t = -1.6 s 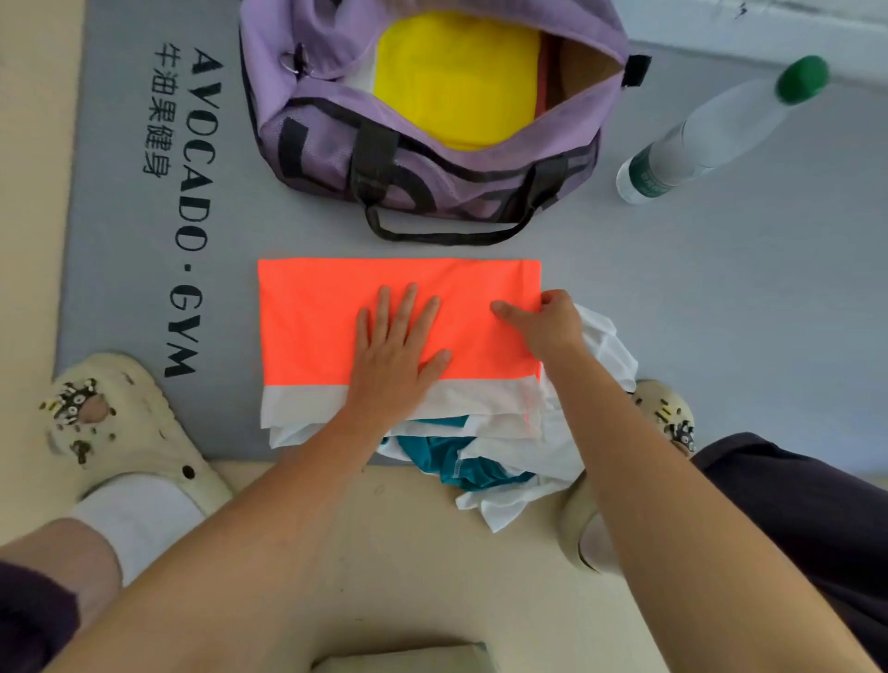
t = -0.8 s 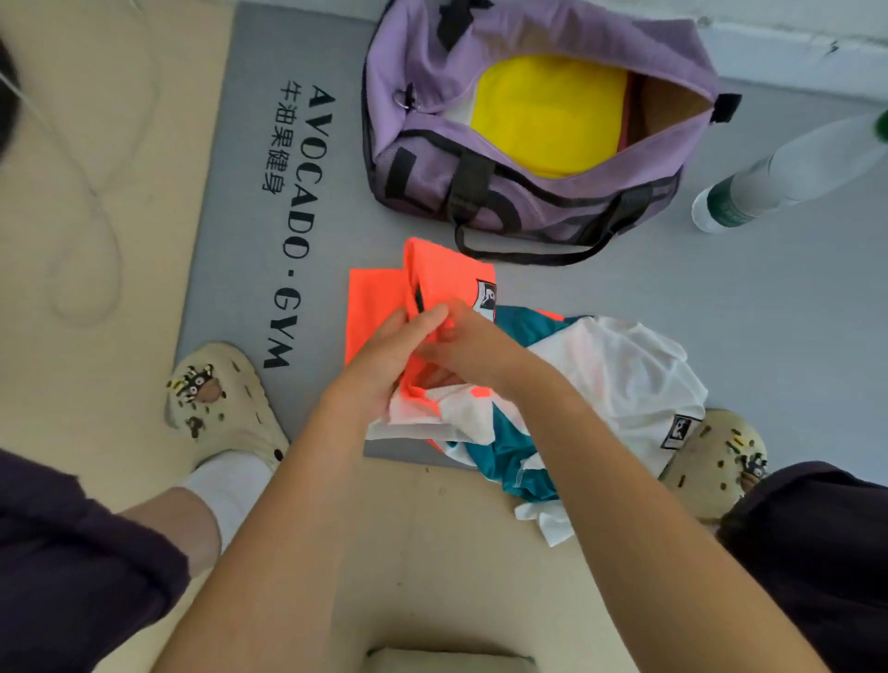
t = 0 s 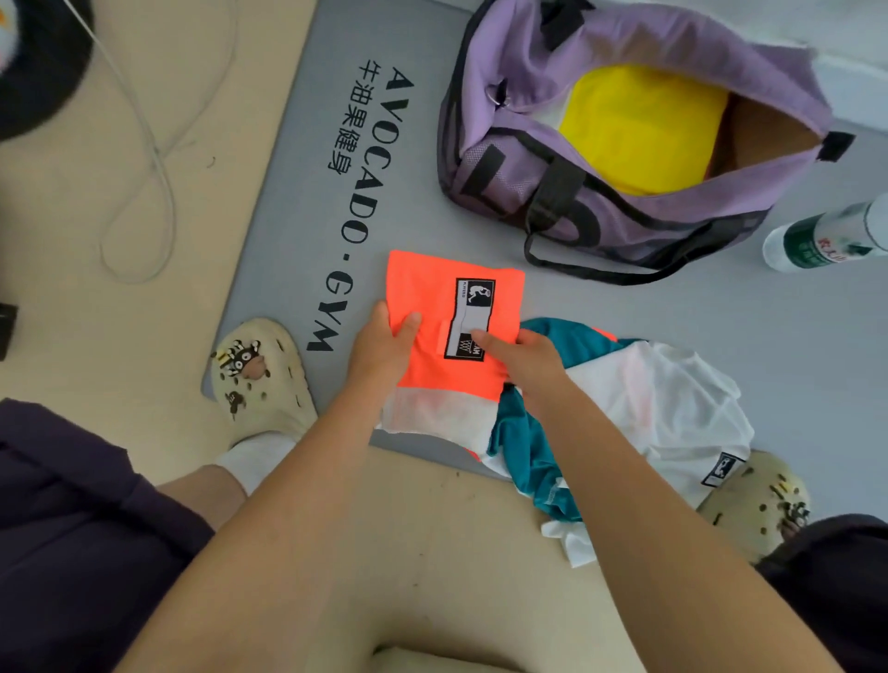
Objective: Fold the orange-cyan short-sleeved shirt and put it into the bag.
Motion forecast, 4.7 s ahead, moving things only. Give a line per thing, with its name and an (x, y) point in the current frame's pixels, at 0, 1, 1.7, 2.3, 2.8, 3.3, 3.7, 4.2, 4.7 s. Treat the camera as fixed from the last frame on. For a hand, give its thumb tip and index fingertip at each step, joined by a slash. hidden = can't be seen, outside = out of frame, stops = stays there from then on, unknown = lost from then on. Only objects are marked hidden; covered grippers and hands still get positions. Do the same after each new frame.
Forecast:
folded orange and white shirt: (448, 347) (531, 356) (569, 417) (554, 389) (539, 365) (595, 330) (747, 181) (704, 93) (674, 85)
left hand: (414, 311)/(399, 319) (482, 308)/(477, 309) (491, 390)/(469, 404) (478, 359)/(465, 347) (485, 314)/(482, 317) (536, 267)/(540, 242) (626, 75)/(618, 64) (612, 24)/(597, 30) (617, 51)/outside
right hand: (473, 336)/(482, 339) (571, 353)/(575, 345) (569, 458)/(597, 451) (600, 365)/(638, 355) (576, 310)/(592, 303) (597, 347)/(592, 330) (776, 153)/(718, 158) (737, 48)/(728, 58) (693, 57)/(728, 27)

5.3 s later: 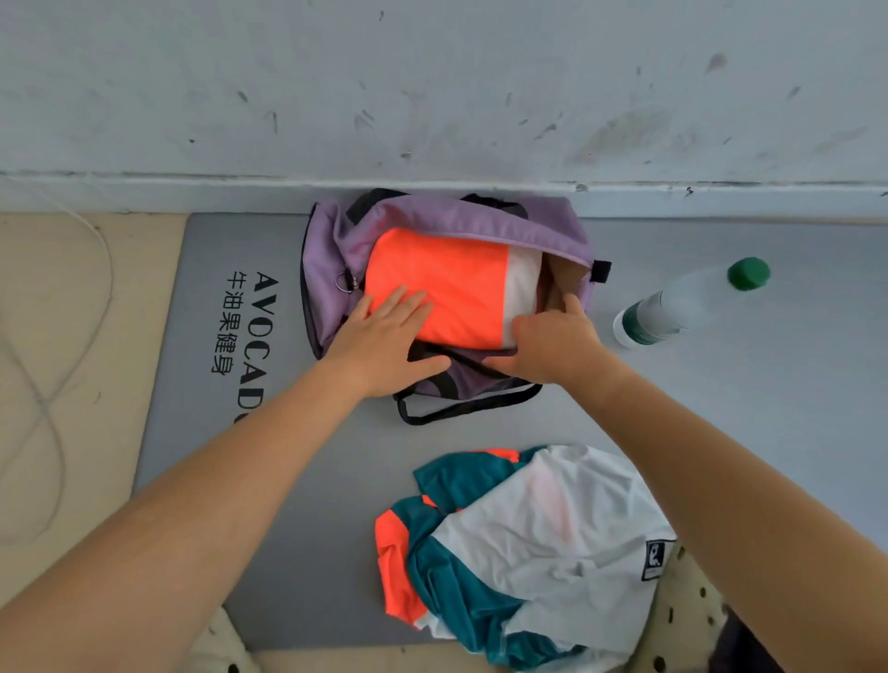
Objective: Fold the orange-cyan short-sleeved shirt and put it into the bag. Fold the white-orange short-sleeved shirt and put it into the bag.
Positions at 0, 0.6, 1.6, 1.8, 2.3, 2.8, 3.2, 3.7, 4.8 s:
folded orange and white shirt: (452, 289) (479, 301) stops
white, orange and teal zip shirt: (530, 555) (530, 555) (506, 575) (499, 566) hidden hidden hidden hidden outside
purple duffel bag: (447, 298) (472, 316) hidden hidden hidden hidden hidden hidden hidden
left hand: (444, 357)/(428, 299) (489, 319)/(437, 329) (501, 524)/(490, 538) (467, 473)/(474, 492) unknown
right hand: (483, 357)/(525, 345) (510, 325)/(522, 318) (541, 548)/(566, 529) (525, 534)/(531, 511) unknown

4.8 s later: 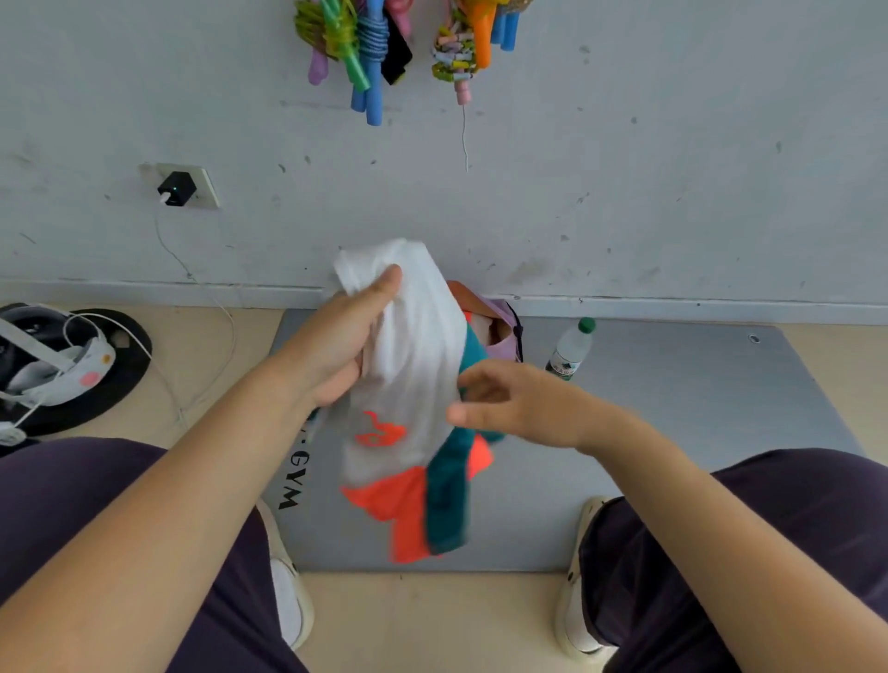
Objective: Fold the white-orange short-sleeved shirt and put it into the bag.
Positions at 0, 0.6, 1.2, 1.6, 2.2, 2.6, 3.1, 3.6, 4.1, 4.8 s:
white, orange and teal zip shirt: (412, 395) (482, 432) (467, 387) (487, 433) (413, 436) (431, 356) (461, 403) (428, 384) (468, 433) (449, 437)
left hand: (399, 270)/(419, 285) (501, 371)/(508, 356) (433, 328)/(415, 374) (489, 426)/(500, 349) (436, 290)/(444, 301) (389, 258)/(416, 276) (421, 329)/(416, 323) (394, 285)/(405, 277) (466, 354)/(437, 279) (508, 407)/(508, 398)
right hand: (443, 415)/(454, 399) (501, 311)/(482, 306) (523, 336)/(511, 335) (499, 358)/(481, 358) (494, 337)/(479, 386) (492, 336)/(464, 347) (556, 290)/(536, 300) (515, 328)/(486, 336) (521, 301)/(521, 327) (503, 300)/(505, 329)

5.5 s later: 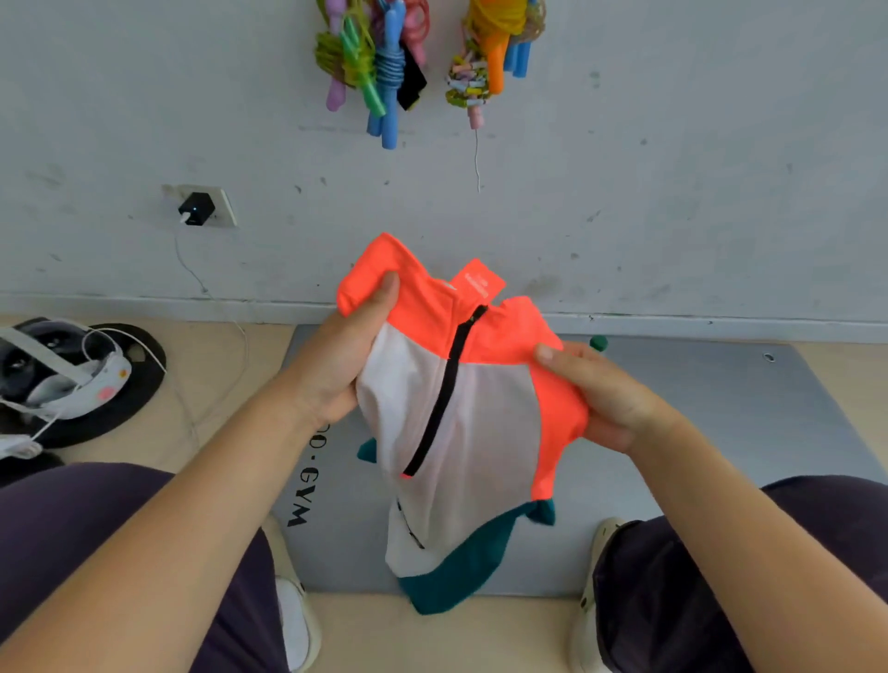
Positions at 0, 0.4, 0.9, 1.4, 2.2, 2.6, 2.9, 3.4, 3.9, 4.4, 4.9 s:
white, orange and teal zip shirt: (458, 423) (454, 437) (472, 453) (477, 468) (470, 386) (479, 440) (487, 452) (455, 538) (451, 541) (452, 533) (455, 513)
left hand: (401, 276)/(444, 293) (402, 330)/(350, 357) (388, 342)/(362, 361) (384, 425)/(347, 424) (354, 224)/(337, 244) (353, 347)/(341, 365) (360, 256)/(322, 283) (382, 425)/(378, 419) (355, 511)/(346, 530) (363, 484)/(373, 494) (356, 458)/(362, 462)
right hand: (533, 363)/(497, 368) (557, 332)/(557, 347) (566, 388)/(577, 400) (559, 449)/(593, 445) (599, 237)/(593, 254) (587, 352)/(573, 362) (578, 270)/(560, 286) (513, 422)/(518, 427) (530, 506)/(547, 512) (518, 493)/(524, 496) (553, 461)/(551, 467)

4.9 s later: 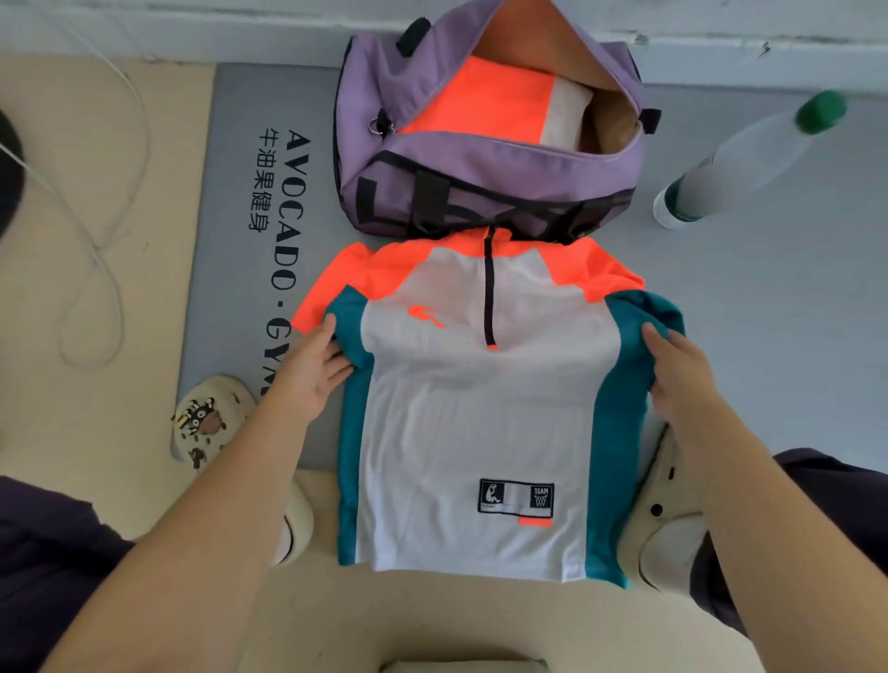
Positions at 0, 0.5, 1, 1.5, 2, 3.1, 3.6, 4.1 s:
white, orange and teal zip shirt: (486, 395) (484, 396) (480, 410) (481, 321) (516, 343) (477, 411) (473, 387) (473, 386)
left hand: (338, 317)/(349, 319) (350, 313)/(371, 318) (371, 379)/(379, 368) (181, 196)/(197, 178) outside (340, 398)/(343, 427) (411, 349)/(392, 326) (374, 306)/(353, 318)
right hand: (640, 326)/(634, 334) (634, 332)/(623, 342) (620, 360)/(608, 353) (802, 210)/(793, 201) outside (634, 395)/(632, 429) (549, 341)/(560, 311) (648, 332)/(654, 322)

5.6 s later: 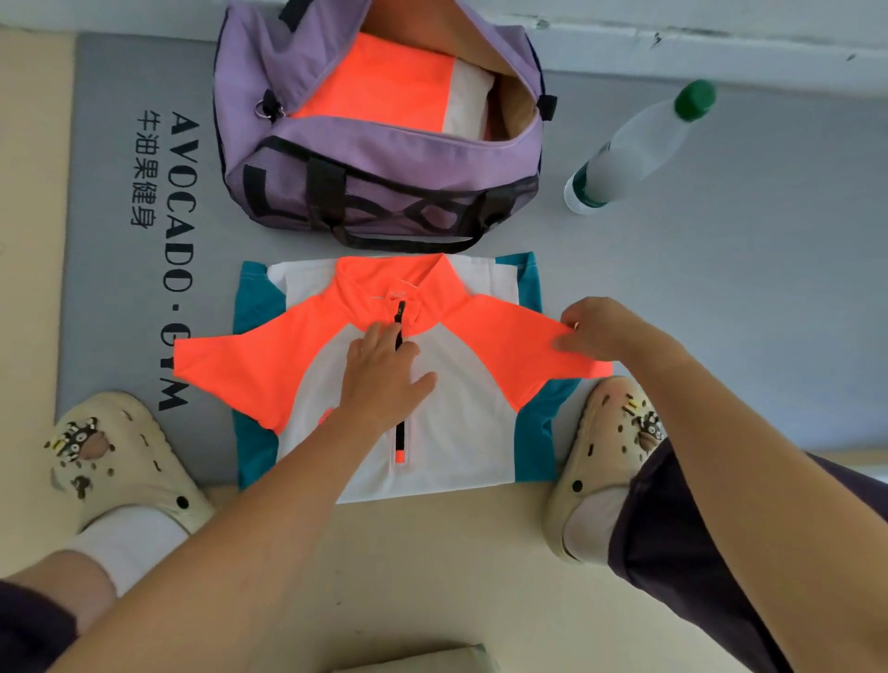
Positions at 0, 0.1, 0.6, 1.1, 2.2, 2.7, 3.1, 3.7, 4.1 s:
left hand: (430, 372)/(415, 353) (437, 363)/(428, 376) (430, 386)/(430, 377) (421, 384)/(419, 377) (267, 369)/(251, 338) (221, 344)/(210, 349) (217, 377)/(203, 379) (241, 395)/(218, 419) (321, 367)/(329, 369)
right hand: (559, 339)/(567, 338) (552, 345)/(556, 347) (499, 318)/(481, 312) (508, 316)/(500, 308) (360, 386)/(385, 381) (354, 387)/(374, 352) (353, 384)/(367, 334) (364, 370)/(370, 345) (360, 372)/(388, 394)

